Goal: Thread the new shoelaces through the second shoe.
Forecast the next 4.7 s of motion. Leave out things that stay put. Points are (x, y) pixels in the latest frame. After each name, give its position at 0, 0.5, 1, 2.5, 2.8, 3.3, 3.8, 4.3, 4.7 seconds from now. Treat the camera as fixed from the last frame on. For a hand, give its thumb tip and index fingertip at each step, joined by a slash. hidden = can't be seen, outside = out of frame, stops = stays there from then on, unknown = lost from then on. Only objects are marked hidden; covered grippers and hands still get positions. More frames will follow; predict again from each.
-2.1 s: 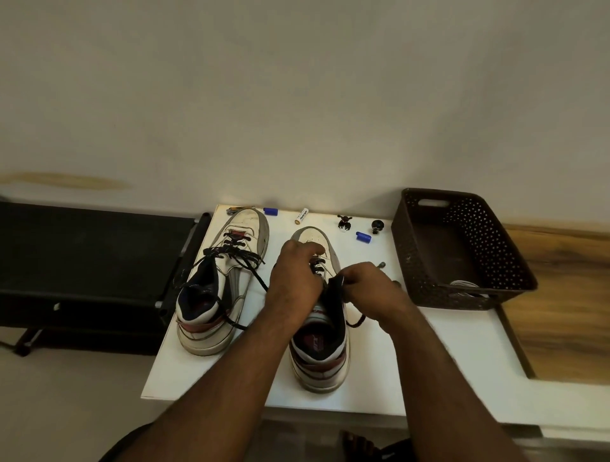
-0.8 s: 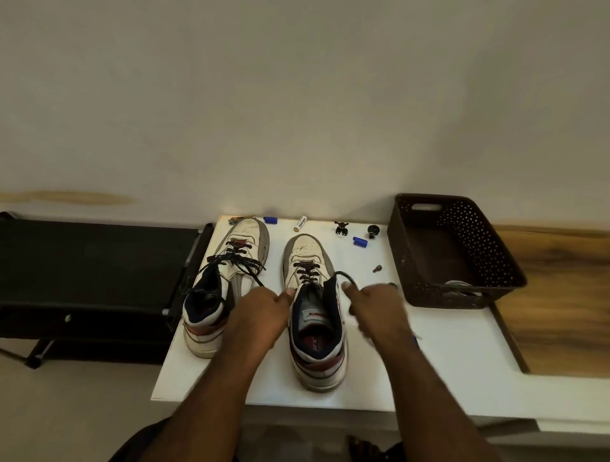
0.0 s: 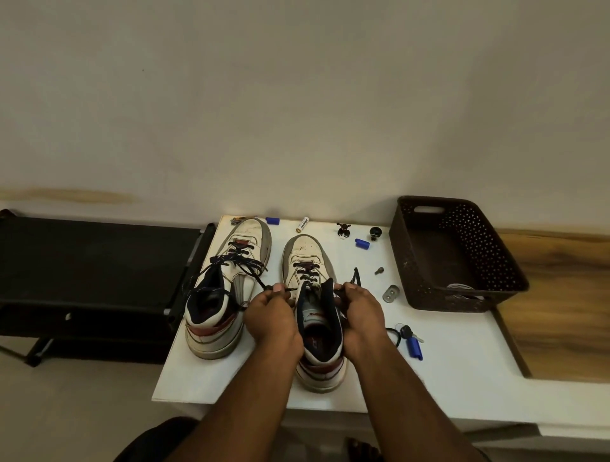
white sneaker with red heel trim: (315, 308) (317, 308) (317, 308) (315, 307) (311, 296) (315, 291) (312, 294) (309, 290) (310, 290)
black shoelace: (313, 277) (336, 278) (334, 255) (314, 273) (310, 265) (304, 268) (298, 276) (281, 263) (290, 264)
left hand: (283, 290)/(291, 289) (322, 239)/(321, 201) (297, 256)/(300, 272) (308, 293)/(297, 294) (289, 279)/(296, 278) (297, 278)/(299, 273) (287, 272)/(296, 270) (186, 229)/(194, 219) (271, 241)/(285, 219)
right hand: (340, 289)/(333, 284) (350, 224)/(329, 250) (383, 243)/(378, 248) (312, 259)/(311, 257) (314, 260)/(305, 252) (309, 260)/(301, 258) (308, 263)/(302, 260) (309, 263)/(310, 256) (318, 252)/(327, 250)

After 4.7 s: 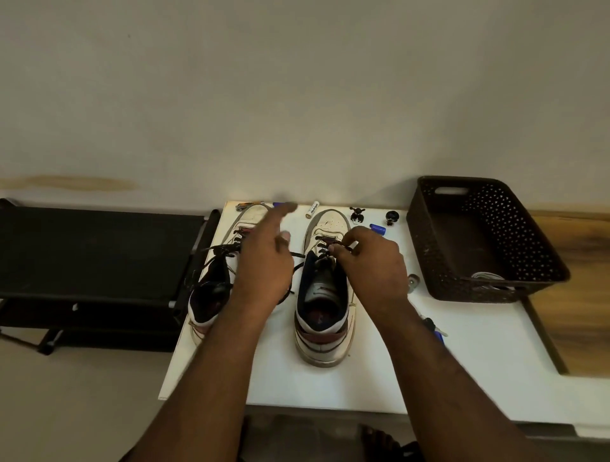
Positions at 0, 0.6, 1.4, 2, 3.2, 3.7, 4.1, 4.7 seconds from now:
white sneaker with red heel trim: (325, 285) (327, 286) (333, 284) (332, 282) (339, 289) stops
black shoelace: (302, 255) (296, 258) (305, 271) (328, 254) (315, 243) (341, 260) (297, 222) (316, 220)
left hand: (280, 230)/(296, 205) (243, 255)/(225, 202) (300, 325)/(280, 346) (316, 259)/(322, 256) (302, 221)/(299, 196) (362, 207)/(363, 243) (228, 211)/(240, 220) (274, 206)/(280, 211)
right hand: (332, 242)/(341, 238) (336, 245)/(346, 244) (346, 261)/(345, 256) (345, 257)/(341, 248) (343, 238)/(335, 212) (334, 239)/(331, 193) (384, 219)/(373, 219) (354, 233)/(350, 232)

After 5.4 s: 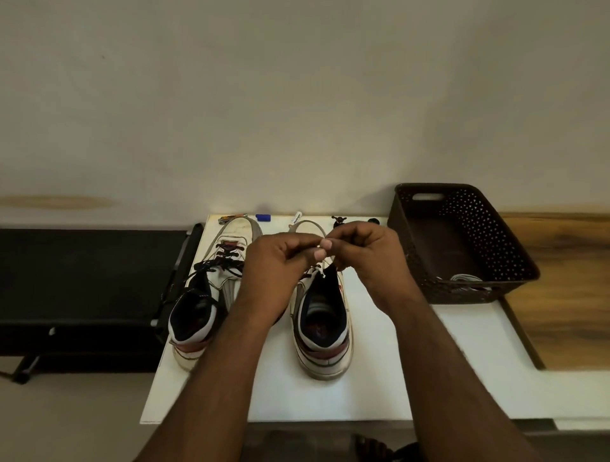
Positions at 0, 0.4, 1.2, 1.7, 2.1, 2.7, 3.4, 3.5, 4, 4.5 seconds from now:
black shoelace: (315, 264) (319, 261) (320, 264) (320, 260) (356, 268) (350, 268) (315, 263) (312, 263) (312, 266) (312, 269)
left hand: (322, 252)/(328, 231) (316, 250)/(319, 242) (324, 263)/(328, 259) (330, 269)/(332, 266) (328, 273)/(312, 241) (324, 269)/(303, 238) (304, 266)/(300, 276) (303, 266)/(301, 276) (303, 271)/(304, 286) (286, 260)/(287, 261)
right hand: (324, 244)/(325, 241) (333, 251)/(337, 255) (341, 272)/(337, 264) (334, 280)/(332, 269) (449, 246)/(468, 228) (433, 214)/(429, 225) (364, 269)/(366, 236) (336, 275)/(327, 268) (347, 271)/(342, 255) (345, 256)/(349, 263)

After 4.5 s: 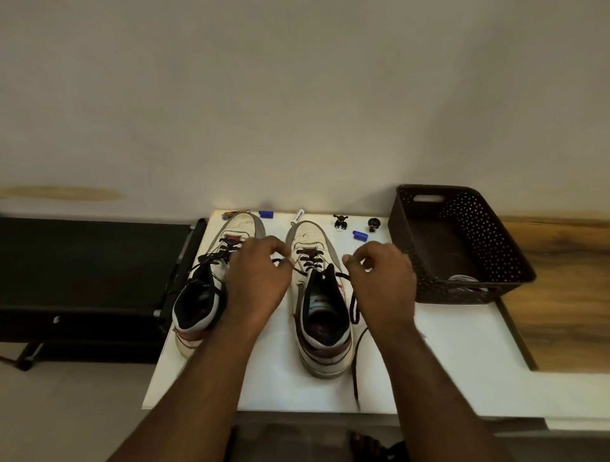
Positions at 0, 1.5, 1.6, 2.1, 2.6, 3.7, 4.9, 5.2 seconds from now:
black shoelace: (314, 264) (308, 258) (308, 256) (313, 267) (362, 199) (302, 263) (371, 260) (373, 244)
left hand: (288, 255)/(290, 256) (290, 266)/(305, 270) (294, 263)/(306, 266) (267, 181)/(275, 188) outside (274, 307)/(282, 311) (318, 72)/(316, 56) outside
right hand: (346, 253)/(349, 260) (331, 280)/(318, 274) (330, 275)/(318, 271) (344, 191)/(332, 194) outside (338, 239)/(329, 240) outside outside

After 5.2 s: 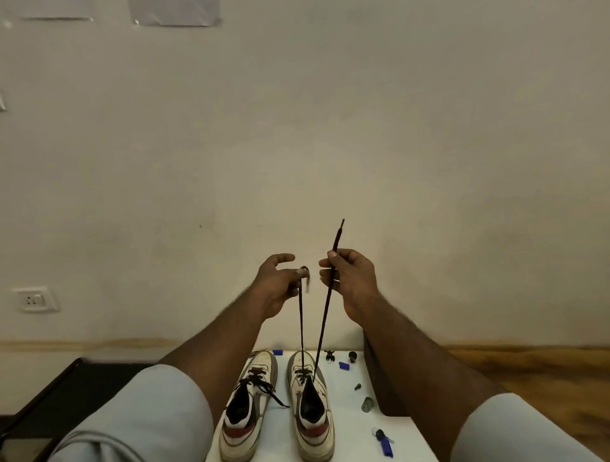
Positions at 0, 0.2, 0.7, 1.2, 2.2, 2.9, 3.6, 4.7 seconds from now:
black shoelace: (317, 352) (318, 344) (310, 324) (308, 320) (304, 305) (315, 320) (303, 335) (304, 399)
left hand: (303, 276)/(296, 262) (307, 252)/(297, 235) (312, 234)/(308, 234) (312, 233)/(309, 233) (300, 220)/(297, 219) (303, 226)/(306, 227) (305, 247)/(305, 249) (223, 378)/(230, 358)
right hand: (332, 255)/(329, 254) (325, 252)/(325, 251) (309, 250)/(308, 249) (309, 241)/(305, 243) (298, 226)/(294, 230) (307, 229)/(310, 215) (310, 248)/(309, 245) (373, 342)/(372, 335)

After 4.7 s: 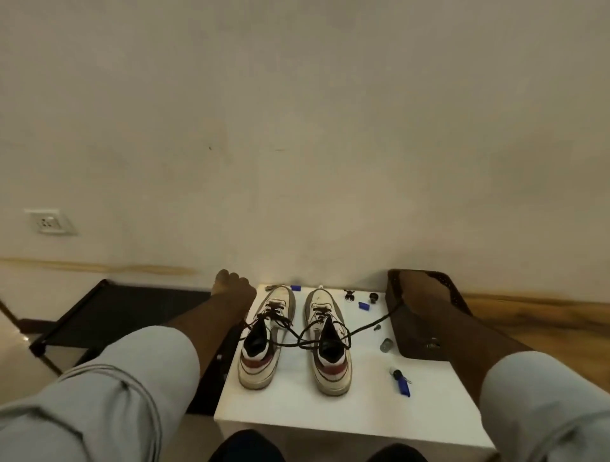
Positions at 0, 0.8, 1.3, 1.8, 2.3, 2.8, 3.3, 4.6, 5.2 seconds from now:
white sneaker with red heel trim: (328, 340) (328, 340) (328, 340) (328, 340) (325, 340) (324, 341) (323, 338) (329, 357) (329, 357)
black shoelace: (323, 341) (324, 314) (325, 319) (325, 317) (324, 326) (325, 329) (323, 330) (337, 295) (335, 280)
left hand: (239, 315)/(246, 295) (270, 318)/(274, 310) (288, 326)/(289, 328) (313, 311)/(318, 328) (302, 327)/(313, 331) (300, 327)/(311, 331) (287, 327)/(299, 330) (332, 182)/(326, 190) (356, 168)/(353, 167)
right hand: (404, 290)/(403, 281) (384, 317)/(380, 302) (362, 319)/(358, 318) (343, 309)/(336, 316) (350, 334)/(342, 336) (356, 342)/(342, 343) (360, 334)/(353, 333) (346, 195)/(339, 198) (355, 180)/(349, 174)

